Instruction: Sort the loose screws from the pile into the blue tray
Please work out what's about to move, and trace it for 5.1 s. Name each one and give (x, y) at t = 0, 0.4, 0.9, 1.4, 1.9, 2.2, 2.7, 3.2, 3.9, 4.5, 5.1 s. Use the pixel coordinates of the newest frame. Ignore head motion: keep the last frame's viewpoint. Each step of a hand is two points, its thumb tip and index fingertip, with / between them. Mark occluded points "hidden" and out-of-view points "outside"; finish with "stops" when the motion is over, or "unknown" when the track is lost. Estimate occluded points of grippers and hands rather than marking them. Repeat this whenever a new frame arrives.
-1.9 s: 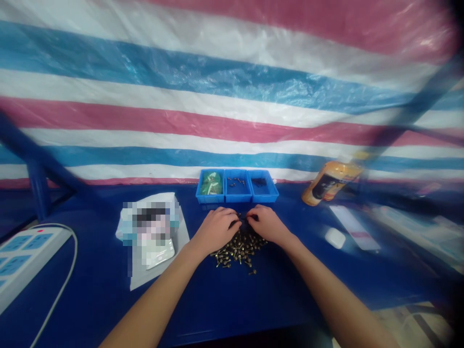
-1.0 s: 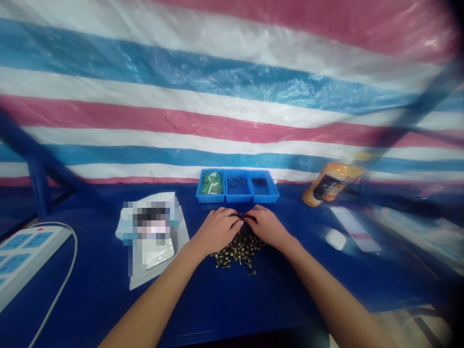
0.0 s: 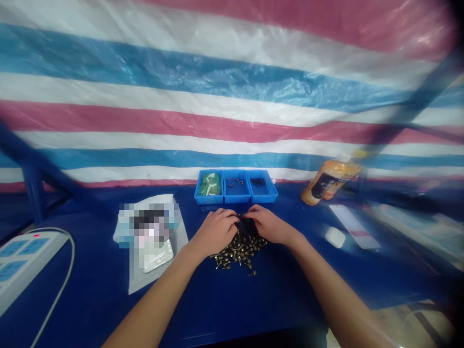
small black screw: hidden hidden hidden hidden hidden (244, 212) (244, 208) (242, 209) (240, 209) (243, 207) (249, 202)
left hand: (235, 224)/(241, 224) (235, 224)/(241, 224) (237, 224)/(242, 225) (236, 224)/(241, 224) (237, 225)/(241, 224) (238, 225)/(241, 223) (244, 215)/(245, 209) (244, 216)/(241, 211) (242, 215)/(242, 212) (236, 211)/(239, 209) (236, 212)/(239, 210)
right hand: (256, 221)/(240, 220) (250, 223)/(239, 216) (249, 219)/(244, 221) (248, 218)/(244, 221) (249, 215)/(247, 217) (247, 212)/(243, 213) (247, 208)/(245, 211) (243, 211)/(241, 212) (242, 212)/(240, 212) (243, 208)/(244, 207) (249, 203)/(250, 204)

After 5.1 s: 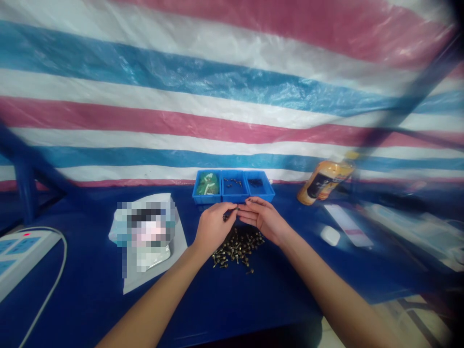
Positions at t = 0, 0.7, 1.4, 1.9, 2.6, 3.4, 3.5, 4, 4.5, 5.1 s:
right hand: (247, 201)/(248, 202) (247, 203)/(249, 205) (246, 204)/(248, 204) (244, 205)/(245, 205) (247, 203)/(247, 203) (245, 205)/(246, 204) (244, 206)/(245, 205) (246, 203)/(247, 205) (246, 204)/(248, 207) (255, 195)/(259, 206)

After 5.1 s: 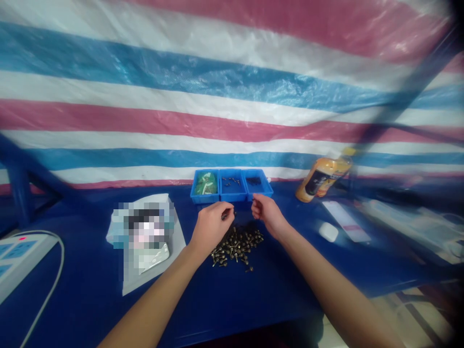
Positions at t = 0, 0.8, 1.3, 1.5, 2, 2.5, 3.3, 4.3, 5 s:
right hand: (253, 194)/(257, 205) (237, 213)/(235, 213) (239, 212)/(238, 211) (239, 211)/(238, 209) (240, 209)/(239, 205) (250, 194)/(255, 211) (236, 211)/(235, 212) (241, 205)/(244, 210) (239, 206)/(244, 214)

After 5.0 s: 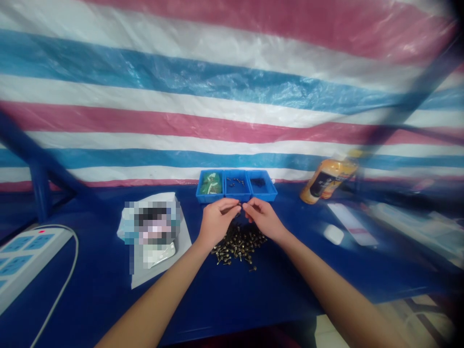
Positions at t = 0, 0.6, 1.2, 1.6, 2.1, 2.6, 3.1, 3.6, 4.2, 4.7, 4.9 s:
small black screw: hidden hidden hidden hidden hidden hidden hidden (241, 217) (243, 212) (243, 205) (243, 207)
right hand: (243, 205)/(248, 214) (244, 204)/(248, 218) (245, 202)/(248, 220) (247, 200)/(250, 220) (245, 203)/(250, 214) (247, 204)/(249, 208) (248, 211)/(246, 211) (248, 219)/(240, 220) (247, 214)/(244, 214) (245, 206)/(245, 207) (246, 205)/(248, 216)

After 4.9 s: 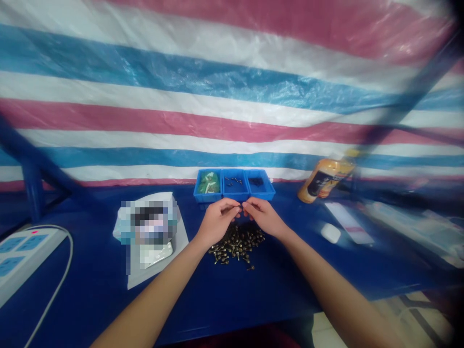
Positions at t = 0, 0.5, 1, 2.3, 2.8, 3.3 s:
small black screw: (241, 206) (251, 196) hidden hidden hidden hidden
left hand: (240, 209)/(241, 208) (236, 205)/(236, 204) (240, 211)/(242, 210) (229, 202)/(231, 203) (231, 208)/(235, 208) (239, 212)/(241, 206)
right hand: (244, 204)/(246, 215) (251, 196)/(251, 199) (243, 207)/(242, 212) (243, 212)/(238, 209) (244, 210)/(240, 208) (242, 205)/(244, 206)

